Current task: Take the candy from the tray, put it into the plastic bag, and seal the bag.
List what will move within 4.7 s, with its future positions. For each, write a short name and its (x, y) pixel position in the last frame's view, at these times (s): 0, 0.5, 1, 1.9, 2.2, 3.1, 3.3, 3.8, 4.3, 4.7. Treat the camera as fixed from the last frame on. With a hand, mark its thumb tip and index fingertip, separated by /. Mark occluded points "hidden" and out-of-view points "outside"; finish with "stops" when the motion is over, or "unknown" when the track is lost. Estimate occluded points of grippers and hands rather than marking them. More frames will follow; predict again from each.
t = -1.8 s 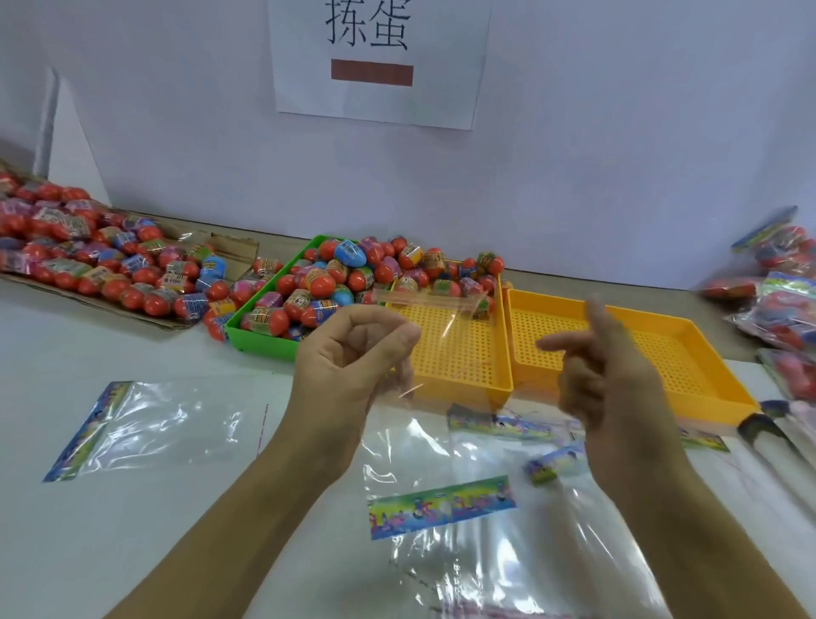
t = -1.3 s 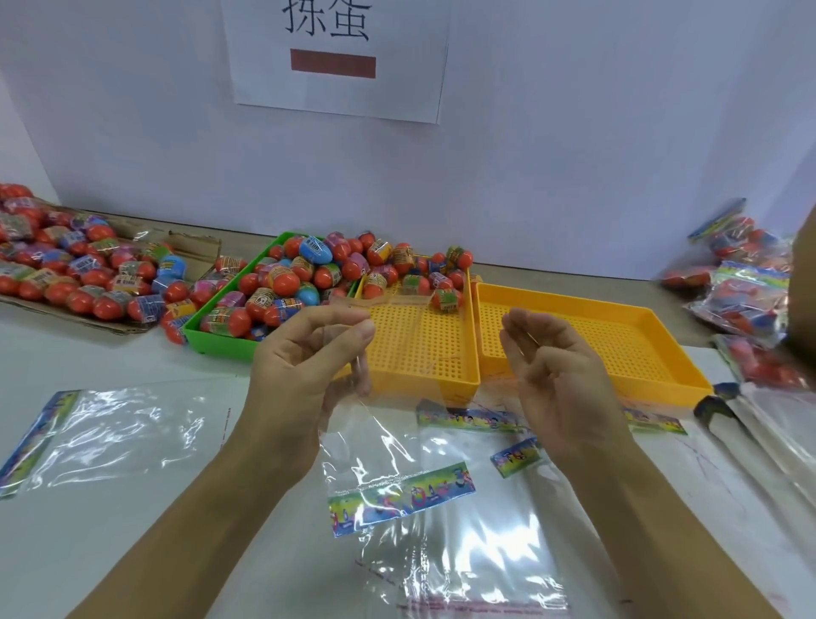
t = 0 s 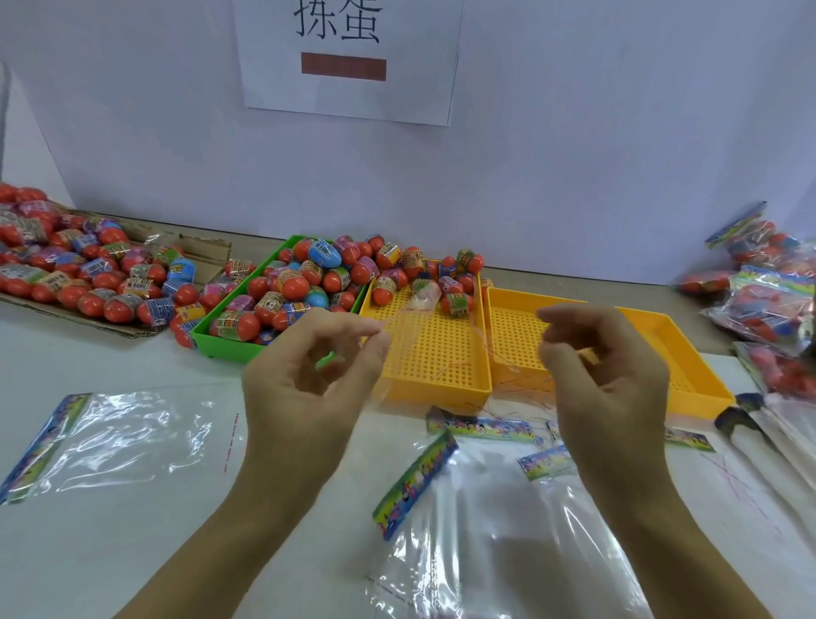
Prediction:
clear plastic bag with colorful header: (414, 415) (430, 458) (427, 468) (415, 428) (387, 392) (370, 379) (356, 385) (328, 358) (359, 379) (356, 384)
red candy egg with green label: (455, 305) (455, 305) (455, 305) (455, 305) (455, 305) (380, 306) (347, 376) (320, 371) (350, 392) hidden
red candy egg with green label: (425, 291) (425, 291) (425, 291) (425, 291) (425, 291) (394, 325) (383, 338) (400, 272) (358, 351) (343, 377)
left hand: (391, 336)/(385, 330) (501, 504)/(473, 437) (502, 536)/(481, 451) (457, 465)/(423, 411) (400, 419)/(384, 374) (387, 396)/(363, 357) (385, 383)/(352, 347) (358, 359)/(316, 328) (384, 385)/(359, 343) (388, 386)/(350, 345)
right hand: (541, 341)/(529, 320) (464, 385)/(460, 422) (451, 455)/(437, 434) (448, 367)/(457, 368) (463, 299)/(449, 280) (385, 283)/(393, 277) (375, 291)/(359, 293) (383, 293)/(390, 260) (369, 338)/(345, 279) (384, 337)/(357, 306)

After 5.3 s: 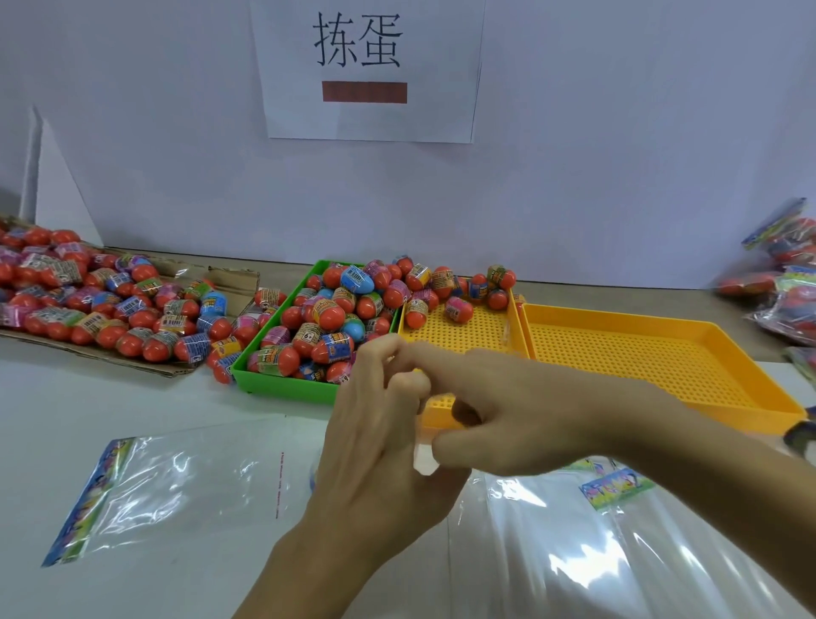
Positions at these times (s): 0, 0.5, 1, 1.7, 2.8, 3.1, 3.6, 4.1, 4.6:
clear plastic bag with colorful header: (423, 453) (422, 434) (420, 426) (419, 444) (420, 436) (416, 434) (412, 442) (406, 437) (418, 439)
red candy egg with pink label: (459, 309) (460, 308) (436, 301) (454, 399) (402, 458) (398, 459) (399, 459) (397, 453) (411, 467)
red candy egg with tan label: (416, 314) (416, 314) (416, 314) (416, 314) (416, 314) (416, 314) (417, 318) (439, 382) (470, 352)
left hand: (465, 433)/(428, 391) (434, 445)/(425, 404) (434, 431)/(431, 423) (449, 442)/(430, 410) (456, 443)/(421, 401) (447, 435)/(415, 400) (439, 449)/(415, 423) (425, 428)/(411, 416) (445, 440)/(418, 411)
right hand: (426, 437)/(389, 395) (467, 329)/(451, 292) (435, 299)/(436, 301) (459, 415)/(435, 381) (427, 348)/(408, 380) (423, 324)/(409, 285) (407, 314)/(423, 296) (450, 362)/(432, 368) (479, 339)/(461, 333)

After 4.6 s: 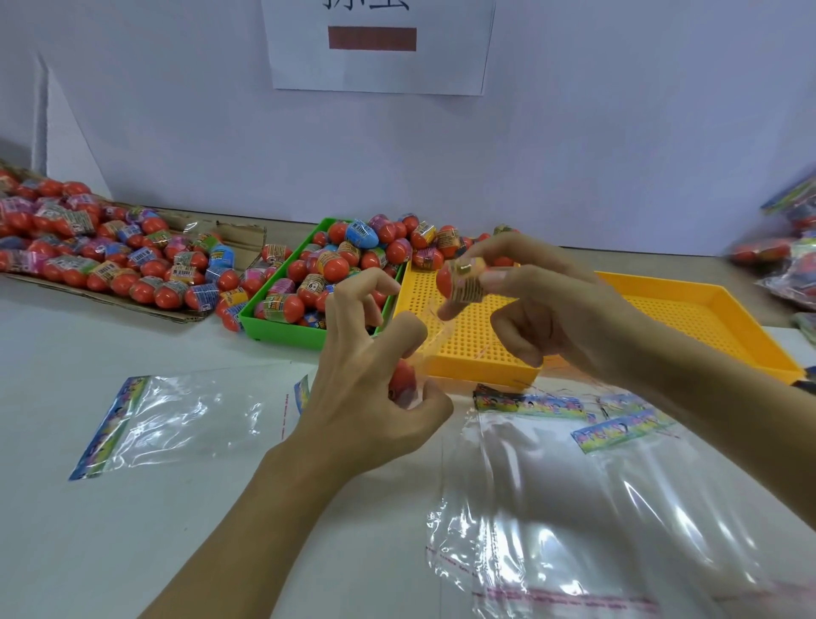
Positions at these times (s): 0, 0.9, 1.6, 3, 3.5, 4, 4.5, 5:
clear plastic bag with colorful header: (414, 376) (429, 389) (426, 393) (463, 386) (459, 341) (458, 335) (482, 359) (466, 384)
red candy egg with green label: hidden hidden hidden (439, 421) (438, 360) (430, 381) (462, 410) (453, 433)
red candy egg with green label: hidden hidden hidden (471, 443) (477, 381) (475, 383) (507, 400) (499, 420)
red candy egg with pink label: (402, 380) (413, 391) (411, 394) (480, 414) (469, 322) (473, 306) (484, 366) (460, 393)
red candy egg with tan label: (463, 279) (456, 342) (420, 365) (469, 357) (470, 276) (469, 252) (498, 295) (422, 340)
left hand: (440, 379)/(415, 349) (456, 391)/(435, 349) (464, 380)/(424, 338) (439, 311)/(439, 314) (406, 284)/(438, 294) (448, 338)/(452, 310) (482, 332)/(474, 305) (472, 337)/(454, 319)
right hand: (477, 280)/(459, 276) (452, 360)/(462, 326) (439, 373)/(437, 365) (489, 344)/(478, 271) (481, 356)/(479, 344) (473, 325)/(458, 325) (502, 326)/(476, 336) (476, 356)/(456, 344)

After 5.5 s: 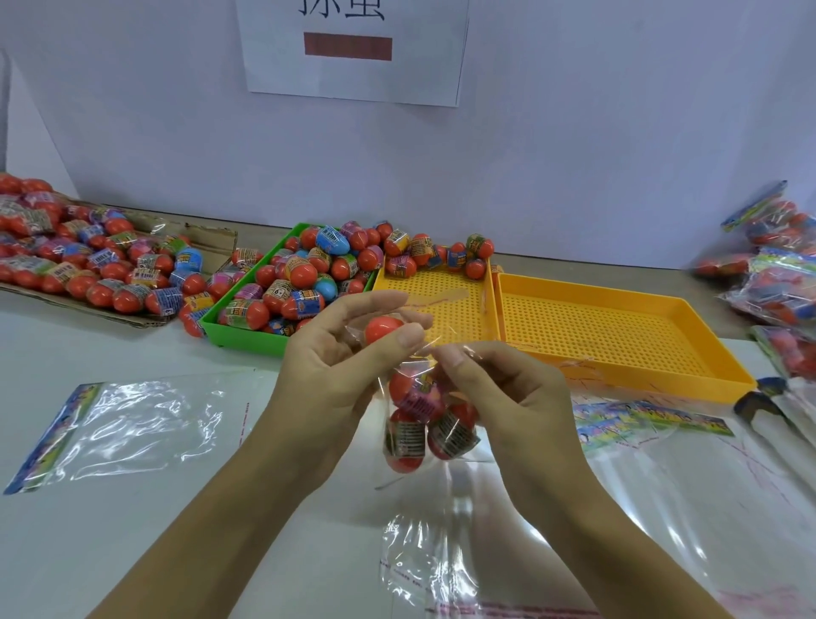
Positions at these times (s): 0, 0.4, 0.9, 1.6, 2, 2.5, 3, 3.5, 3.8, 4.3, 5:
clear plastic bag with colorful header: (423, 389) (424, 391) (418, 395) (425, 374) (433, 379) (414, 373) (414, 413) (413, 383) (426, 376) (435, 379) (445, 369)
red candy egg with green label: (404, 440) (406, 438) (397, 438) (400, 430) (406, 425) (391, 423) (383, 462) (381, 420) (396, 418) (406, 429) (421, 417)
red candy egg with green label: (453, 428) (450, 433) (437, 437) (440, 424) (450, 426) (436, 425) (434, 462) (431, 422) (442, 424) (459, 429) (468, 419)
red candy egg with pink label: (414, 392) (420, 395) (405, 405) (399, 371) (412, 372) (391, 389) (394, 418) (392, 377) (404, 379) (411, 379) (422, 359)
red candy egg with tan label: (386, 333) (404, 341) (411, 361) (437, 341) (451, 352) (427, 367) (435, 403) (435, 372) (448, 380) (460, 377) (476, 366)
left hand: (417, 334)/(406, 298) (387, 321)/(416, 304) (389, 343)/(406, 301) (442, 390)/(427, 341) (448, 372)/(446, 330) (411, 342)/(408, 344) (428, 345)/(430, 330) (400, 339)/(413, 326) (402, 338)/(423, 317) (379, 313)/(404, 319) (448, 364)/(448, 362)
right hand: (449, 353)/(431, 362) (437, 359)/(470, 310) (433, 382)/(438, 379) (453, 367)/(457, 362) (479, 367)/(458, 339) (459, 353)/(486, 277) (430, 352)/(423, 365) (521, 312)/(482, 335) (470, 336)/(466, 349) (499, 325)/(485, 354) (494, 331)/(474, 334)

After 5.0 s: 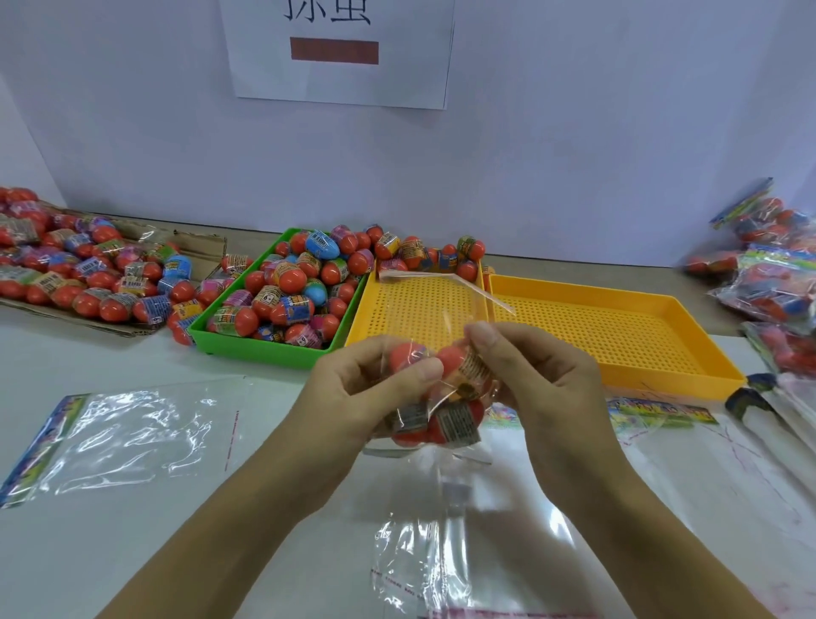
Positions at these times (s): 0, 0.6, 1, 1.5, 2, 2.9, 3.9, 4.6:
clear plastic bag with colorful header: (433, 373) (427, 397) (414, 416) (426, 395) (423, 440) (438, 478) (437, 491) (389, 410)
red candy egg with green label: (409, 422) (403, 440) (381, 460) (394, 430) (393, 484) (409, 507) (408, 522) (360, 453)
red candy egg with green label: (456, 422) (454, 430) (430, 472) (437, 433) (444, 496) (460, 530) (459, 546) (408, 461)
red candy egg with pink label: (409, 364) (404, 392) (396, 420) (400, 396) (404, 439) (429, 461) (429, 475) (365, 406)
red candy egg with tan label: (464, 369) (440, 380) (442, 427) (445, 403) (453, 443) (477, 476) (477, 490) (411, 410)
left hand: (436, 368)/(437, 365) (377, 332)/(400, 314) (394, 337)/(419, 330) (377, 337)/(415, 325) (391, 348)/(419, 351) (429, 377)/(475, 374) (439, 379)/(474, 385) (330, 324)/(375, 333)
right hand: (480, 334)/(462, 337) (446, 371)/(440, 340) (473, 343)/(457, 343) (480, 339)/(479, 323) (473, 353)/(467, 357) (446, 372)/(448, 351) (483, 359)/(486, 365) (534, 330)/(535, 336)

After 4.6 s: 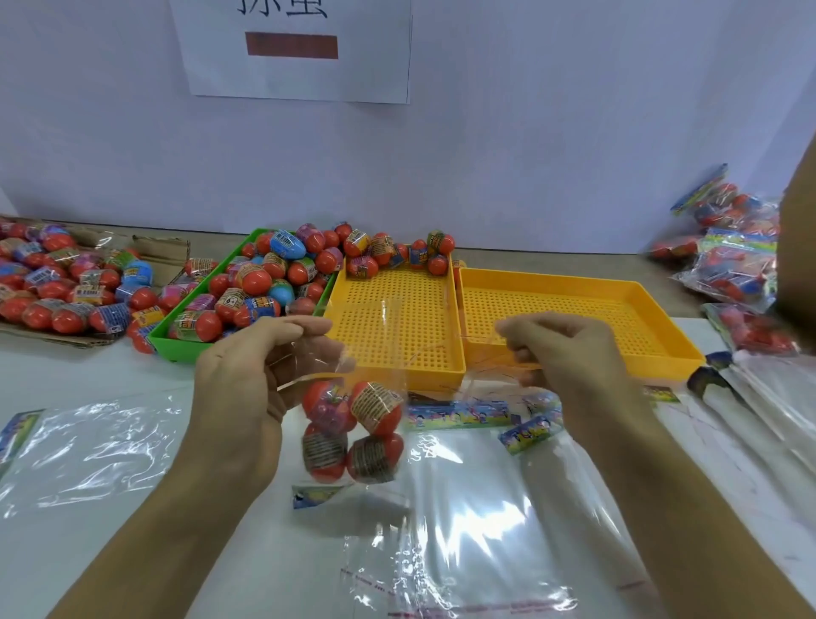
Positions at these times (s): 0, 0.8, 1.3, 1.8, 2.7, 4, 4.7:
clear plastic bag with colorful header: (354, 408) (361, 416) (363, 427) (382, 407) (402, 406) (412, 428) (401, 427)
red candy egg with green label: (325, 453) (331, 459) (339, 462) (358, 440) (373, 436) (373, 440) (374, 445)
red candy egg with green label: (375, 458) (382, 465) (390, 462) (410, 440) (427, 439) (438, 441) (428, 448)
red candy egg with pink label: (329, 406) (339, 412) (348, 413) (362, 392) (380, 388) (388, 392) (385, 396)
red candy egg with tan label: (376, 407) (387, 415) (392, 411) (410, 392) (428, 388) (444, 391) (432, 408)
left hand: (291, 325)/(334, 331) (302, 330)/(345, 339) (316, 334)/(354, 342) (315, 303)/(363, 302) (361, 337)/(400, 340) (359, 372)/(369, 367) (409, 389)/(388, 374)
right hand: (500, 321)/(501, 326) (488, 363)/(475, 365) (403, 386)/(406, 374) (428, 361)/(435, 366) (431, 352)/(414, 352) (458, 371)/(461, 365) (410, 373)/(407, 346)

